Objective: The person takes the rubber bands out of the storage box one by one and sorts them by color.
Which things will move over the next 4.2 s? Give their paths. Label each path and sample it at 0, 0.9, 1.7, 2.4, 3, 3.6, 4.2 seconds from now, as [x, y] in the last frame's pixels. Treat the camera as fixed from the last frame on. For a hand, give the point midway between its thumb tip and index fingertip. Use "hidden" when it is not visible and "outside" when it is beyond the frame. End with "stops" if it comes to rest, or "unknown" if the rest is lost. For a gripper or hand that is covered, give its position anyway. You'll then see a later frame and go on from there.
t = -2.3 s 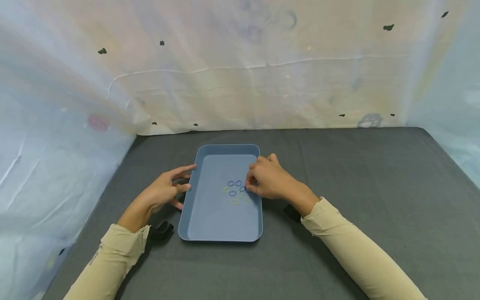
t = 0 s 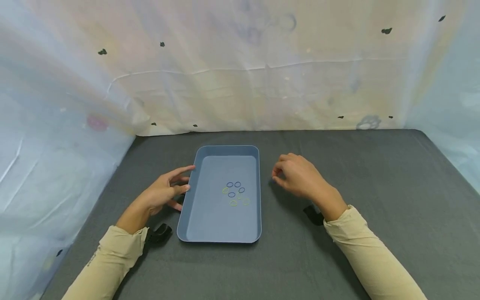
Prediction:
right hand: [271, 179] [275, 181] [277, 182] [274, 179] [263, 172] [239, 187] [240, 188]

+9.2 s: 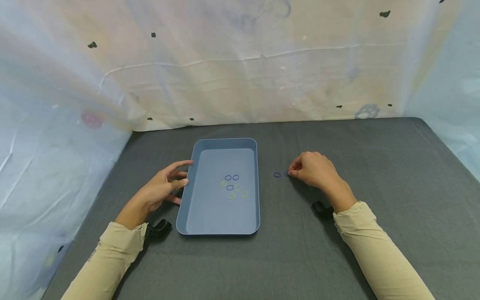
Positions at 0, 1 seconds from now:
right hand: [286, 173] [277, 163]

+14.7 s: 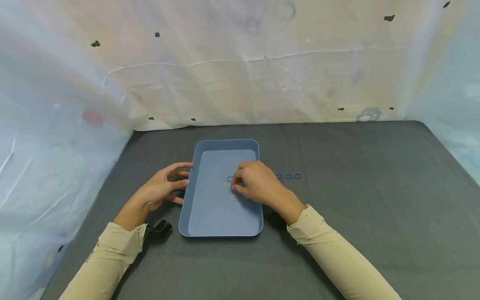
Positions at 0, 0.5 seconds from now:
blue rubber band: [233, 187] [243, 178]
right hand: [230, 189] [240, 180]

